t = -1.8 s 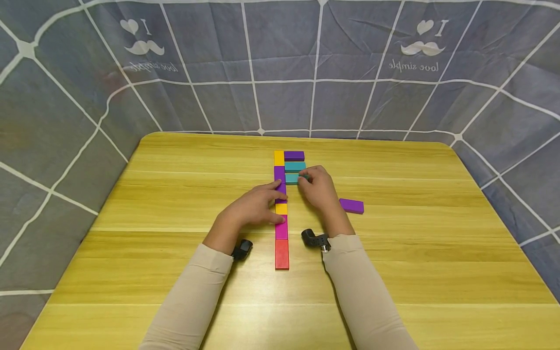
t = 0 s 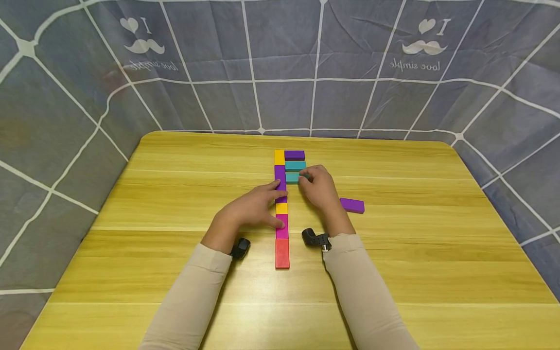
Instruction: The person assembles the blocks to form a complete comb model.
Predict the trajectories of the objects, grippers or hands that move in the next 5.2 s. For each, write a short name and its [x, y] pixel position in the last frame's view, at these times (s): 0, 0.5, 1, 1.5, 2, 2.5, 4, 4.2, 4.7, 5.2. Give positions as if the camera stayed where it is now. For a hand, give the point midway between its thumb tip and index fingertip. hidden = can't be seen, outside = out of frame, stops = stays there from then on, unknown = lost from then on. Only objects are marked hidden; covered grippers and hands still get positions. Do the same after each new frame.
right hand: [297, 175] [297, 175] [297, 175] [297, 175] [297, 175] [299, 177] [299, 171] [303, 168] [327, 167] [343, 187]

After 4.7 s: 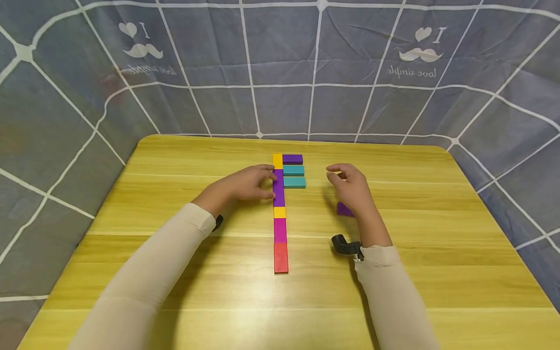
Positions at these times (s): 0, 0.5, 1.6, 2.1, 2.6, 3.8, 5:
purple rectangular block: [347, 210] [347, 210] [352, 207] [352, 208] [350, 208] [344, 208] [334, 204]
right hand: [324, 172] [340, 192] [349, 209] [349, 211] [347, 211] [342, 208] [331, 204]

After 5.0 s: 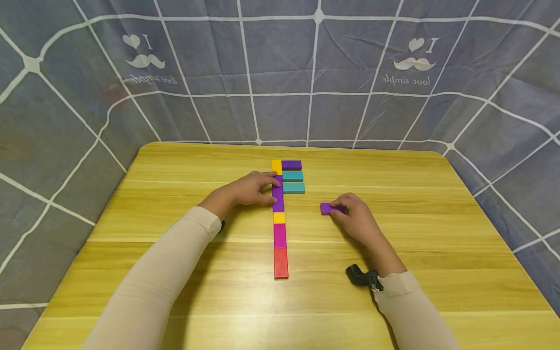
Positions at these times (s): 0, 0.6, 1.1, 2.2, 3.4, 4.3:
purple rectangular block: [332, 209] [327, 207] [320, 206] [305, 203] [296, 201] [296, 197]
right hand: [329, 209] [323, 208] [315, 206] [300, 201] [292, 200] [292, 198]

